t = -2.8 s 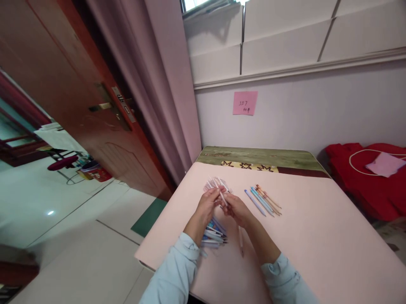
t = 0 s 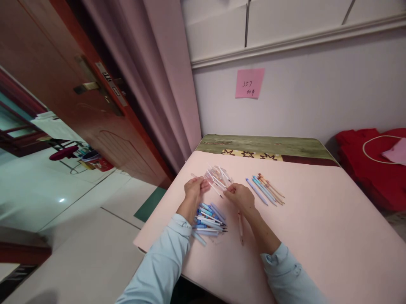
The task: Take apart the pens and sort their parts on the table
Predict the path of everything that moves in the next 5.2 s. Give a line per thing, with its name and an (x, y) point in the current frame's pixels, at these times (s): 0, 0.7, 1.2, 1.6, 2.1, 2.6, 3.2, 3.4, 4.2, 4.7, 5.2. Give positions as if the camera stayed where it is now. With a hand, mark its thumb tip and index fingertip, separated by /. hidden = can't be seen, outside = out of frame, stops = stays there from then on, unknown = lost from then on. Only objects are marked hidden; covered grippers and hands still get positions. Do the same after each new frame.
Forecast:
pale pink pen: (241, 228) (241, 228) (241, 228) (241, 228) (241, 224) (236, 213) (217, 189) (213, 193) (218, 182) stops
right hand: (228, 193)/(229, 194) (227, 187)/(228, 190) (226, 191)/(226, 192) (227, 188)/(229, 190) (237, 206)/(247, 210) (231, 188)/(233, 196) (217, 189)/(216, 197) (216, 193)/(213, 202) (219, 188)/(227, 187) (226, 180)/(228, 189) unknown

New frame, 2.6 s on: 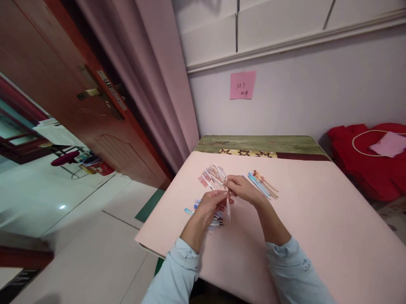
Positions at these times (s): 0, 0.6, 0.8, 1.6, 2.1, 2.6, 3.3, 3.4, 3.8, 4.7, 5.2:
pale pink pen: (228, 203) (211, 182) (208, 185) (213, 177) (216, 176) (214, 176) (199, 175) (203, 176) (202, 177) (197, 173) (208, 174)
left hand: (230, 192)/(232, 197) (211, 178)/(213, 177) (208, 180)/(210, 178) (214, 173)/(212, 175) (215, 172)/(214, 173) (213, 172)/(210, 173) (206, 173)/(203, 174) (210, 175)/(206, 176) (208, 179)/(203, 180) (203, 169)/(202, 174) (212, 173)/(210, 176)
right hand: (226, 183)/(228, 191) (212, 184)/(211, 192) (211, 187)/(209, 197) (214, 184)/(222, 183) (222, 177)/(224, 185) unknown

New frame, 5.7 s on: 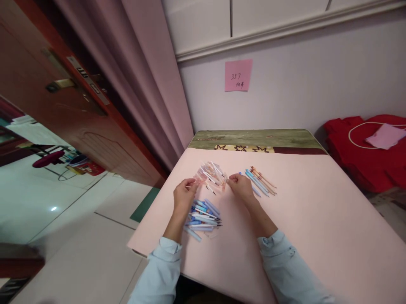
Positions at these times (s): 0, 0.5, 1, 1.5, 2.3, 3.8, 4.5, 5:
lavender-blue pen: (249, 185) (249, 185) (246, 181) (211, 206) (196, 214) (192, 198) (186, 202) (184, 203)
left hand: (198, 184)/(195, 182) (168, 212)/(169, 209) (178, 211)/(179, 207) (205, 210)/(209, 204) (197, 215)/(203, 213) (193, 194)/(192, 197) (191, 201)/(188, 200) (189, 204)/(186, 202)
right hand: (229, 180)/(229, 180) (226, 199)/(226, 201) (257, 190)/(259, 190) (222, 215)/(221, 222) (203, 222)/(205, 235) (214, 206)/(220, 208) (222, 209)/(227, 214) (222, 205)/(223, 208)

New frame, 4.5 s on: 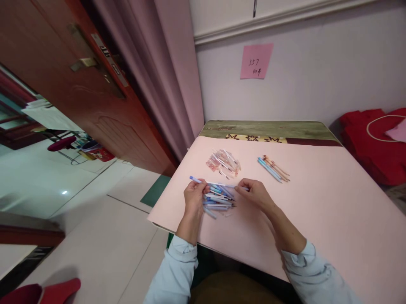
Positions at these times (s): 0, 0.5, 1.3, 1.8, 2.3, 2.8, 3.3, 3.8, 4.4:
lavender-blue pen: (202, 182) (199, 183) (196, 183) (191, 184) (195, 186) (198, 189) (198, 189) (193, 184) (198, 189)
light blue pen with turquoise end: (268, 169) (268, 169) (268, 169) (268, 169) (268, 169) (267, 164) (252, 163) (237, 169) (235, 168)
left hand: (206, 181)/(203, 180) (205, 183)/(202, 182) (198, 178)/(202, 183) (195, 180)/(196, 180) (198, 186)/(196, 181) (193, 184)/(194, 180) (184, 179)/(186, 177) (194, 185)/(194, 181) (194, 189)/(200, 187)
right hand: (237, 188)/(241, 193) (235, 186)/(236, 190) (232, 193)/(233, 194) (233, 190)/(235, 195) (252, 176)/(253, 182) (274, 173)/(275, 173) (258, 172)/(259, 173) (244, 177)/(244, 176) (244, 178)/(244, 177)

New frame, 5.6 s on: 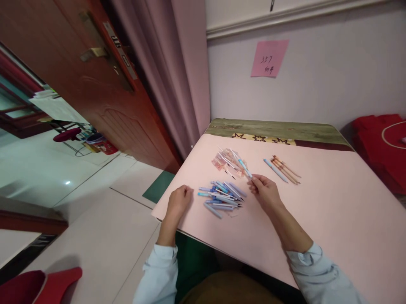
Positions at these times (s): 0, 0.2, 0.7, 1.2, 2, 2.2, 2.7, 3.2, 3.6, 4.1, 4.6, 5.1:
light blue pen with turquoise end: (244, 167) (244, 170) (231, 178) (233, 181) (228, 180) (227, 179) (224, 178) (209, 175) (207, 179) stops
left hand: (192, 188)/(193, 193) (199, 193)/(201, 198) (232, 177)/(232, 174) (236, 181)/(237, 176) (231, 177)/(229, 180) (230, 176)/(229, 180) (228, 176)/(225, 181) (217, 175)/(213, 177) (209, 184)/(208, 186) (204, 182)/(207, 183) (199, 176)/(204, 175) (203, 180)/(208, 177)
right hand: (252, 177)/(251, 177) (249, 178)/(249, 178) (241, 183)/(237, 188) (240, 182)/(240, 197) (234, 189)/(237, 190) (238, 183)/(237, 196) (236, 187)/(238, 193) (239, 185)/(242, 189) (241, 185)/(242, 190) stops

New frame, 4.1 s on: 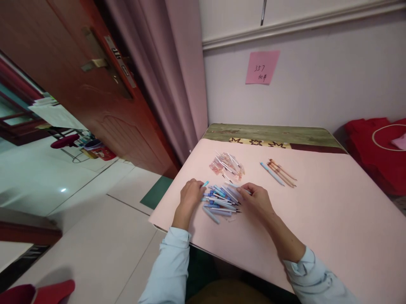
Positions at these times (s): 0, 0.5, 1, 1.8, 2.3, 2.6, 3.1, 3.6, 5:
light blue pen with turquoise end: (205, 184) (203, 185) (204, 186) (209, 181) (221, 184) (226, 181) (228, 183) (224, 180) (206, 183)
left hand: (202, 187)/(205, 188) (197, 181)/(201, 180) (200, 185)/(205, 183) (209, 183)/(210, 181) (223, 187)/(222, 185) (227, 186)/(226, 184) (228, 187)/(228, 184) (227, 184)/(225, 182) (202, 181)/(205, 177)
right hand: (239, 189)/(241, 194) (240, 187)/(239, 195) (239, 188)/(239, 194) (240, 187)/(239, 192) (240, 184)/(237, 191) stops

